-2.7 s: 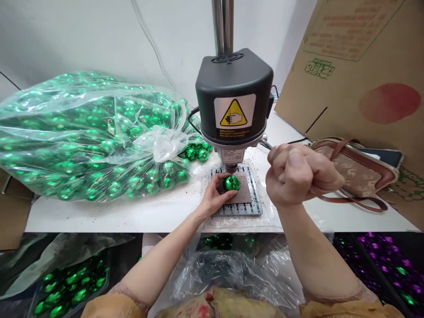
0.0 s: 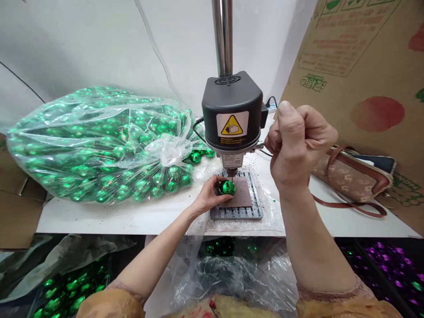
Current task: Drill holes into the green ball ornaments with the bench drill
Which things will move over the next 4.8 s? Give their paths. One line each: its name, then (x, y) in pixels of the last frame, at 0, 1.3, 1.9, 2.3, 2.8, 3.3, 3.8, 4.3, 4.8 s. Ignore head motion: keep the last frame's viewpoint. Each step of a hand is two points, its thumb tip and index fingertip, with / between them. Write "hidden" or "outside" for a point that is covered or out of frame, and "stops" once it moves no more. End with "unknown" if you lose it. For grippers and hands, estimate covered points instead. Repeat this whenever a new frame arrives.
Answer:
green ball ornament: hidden hidden hidden hidden (193, 158) (193, 158) (208, 158) (225, 182) (233, 187)
left hand: (232, 196)/(227, 181) (239, 196)/(231, 180) (238, 196)/(231, 181) (239, 195)/(231, 180) (235, 199)/(226, 187) (211, 196)/(218, 190) (210, 158)/(208, 155) (226, 182)/(223, 175) (238, 194)/(232, 180)
right hand: (283, 105)/(288, 141) (283, 148)/(290, 175) (275, 163)/(287, 184) (271, 172)/(283, 189) (281, 106)/(288, 141) (284, 112)/(286, 147) (282, 113)/(287, 150) (285, 113)/(288, 147) (285, 117)/(290, 152)

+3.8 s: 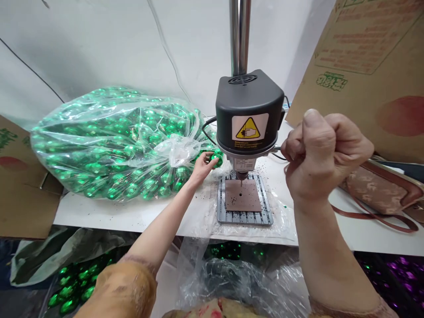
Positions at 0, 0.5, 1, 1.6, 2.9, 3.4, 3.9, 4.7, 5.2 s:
green ball ornament: (216, 159) (235, 185) (243, 190) (243, 191) (237, 261) hidden hidden hidden hidden
green ball ornament: hidden (220, 155) (220, 155) (220, 155) (220, 155) (217, 153) (215, 160) (220, 185) (235, 190)
left hand: (218, 158)/(216, 155) (234, 184)/(231, 176) (246, 197)/(240, 182) (246, 197)/(239, 182) (248, 284)/(247, 261) (222, 154)/(220, 151) (217, 157)/(216, 155) (218, 179)/(219, 169) (233, 188)/(230, 178)
right hand: (307, 114)/(309, 155) (311, 114)/(311, 152) (311, 119)/(312, 157) (302, 158)/(309, 183) (307, 113)/(310, 151) (308, 116)/(309, 156) (307, 122)/(312, 163) (308, 122)/(312, 161) (311, 121)/(313, 159)

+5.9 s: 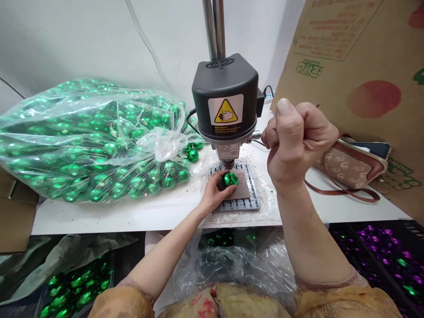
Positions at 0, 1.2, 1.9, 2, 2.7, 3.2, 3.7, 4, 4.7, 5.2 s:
green ball ornament: (230, 180) (228, 177) (211, 210) (219, 239) hidden hidden hidden hidden hidden hidden
green ball ornament: (193, 155) (193, 155) (193, 155) (193, 155) (193, 148) (206, 180) (223, 179) (227, 180) (230, 181) (230, 181)
left hand: (234, 185)/(229, 171) (235, 185)/(230, 173) (233, 218)/(230, 201) (233, 248)/(238, 236) (201, 155)/(203, 152) (203, 173)/(206, 172) (226, 180)/(221, 171) (232, 183)/(225, 171) (236, 187)/(230, 173) (236, 187)/(229, 173)
right hand: (283, 104)/(290, 141) (273, 154)/(283, 175) (279, 92)/(285, 130) (278, 94)/(284, 132) (276, 98)/(283, 136) (281, 98)/(284, 139) (281, 98)/(285, 137) (280, 99)/(287, 137) (283, 122)/(291, 158) (278, 142)/(286, 168)

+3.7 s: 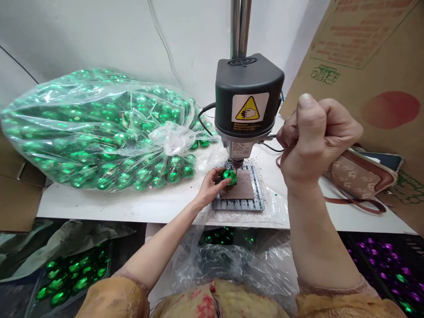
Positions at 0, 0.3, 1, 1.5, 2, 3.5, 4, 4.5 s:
green ball ornament: hidden hidden hidden hidden hidden hidden (210, 156) (224, 176)
left hand: (231, 178)/(226, 170) (237, 183)/(230, 170) (241, 187)/(235, 172) stops
right hand: (305, 99)/(303, 138) (304, 100)/(306, 139) (305, 123)/(307, 160) (296, 143)/(300, 170) (290, 156)/(295, 175) (304, 91)/(303, 132) (304, 94)/(304, 136) (304, 92)/(300, 133)

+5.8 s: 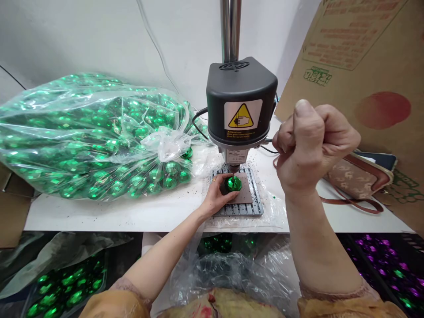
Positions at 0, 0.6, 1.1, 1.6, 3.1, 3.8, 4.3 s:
green ball ornament: (187, 153) (187, 153) (187, 153) (187, 153) (197, 152) (226, 182) (235, 184)
left hand: (239, 192)/(232, 176) (239, 192)/(232, 176) (239, 192)/(232, 177) (238, 193)/(231, 177) (201, 159)/(203, 148) (224, 179)/(221, 171) (237, 188)/(231, 175)
right hand: (301, 103)/(302, 146) (296, 138)/(302, 171) (289, 156)/(297, 180) (279, 168)/(292, 188) (299, 83)/(295, 128) (301, 75)/(299, 126) (305, 75)/(299, 125)

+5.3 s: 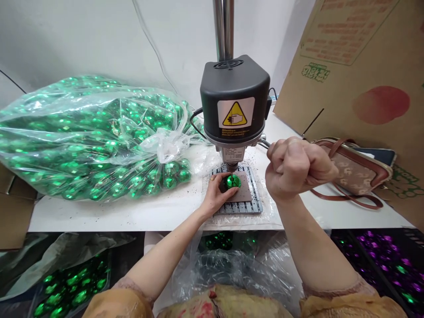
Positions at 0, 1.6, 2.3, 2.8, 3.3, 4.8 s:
drill press feed lever: (264, 143) (263, 138) (259, 135) (260, 139) (263, 140) (265, 141)
green ball ornament: hidden hidden hidden (202, 155) (213, 178) (232, 182)
left hand: (237, 186)/(231, 174) (204, 207)/(213, 208) unknown
right hand: (287, 144)/(293, 171) (295, 98)/(294, 140) (285, 108)/(296, 147) (290, 111)/(293, 148) (292, 107)/(293, 146) (297, 122)/(301, 158)

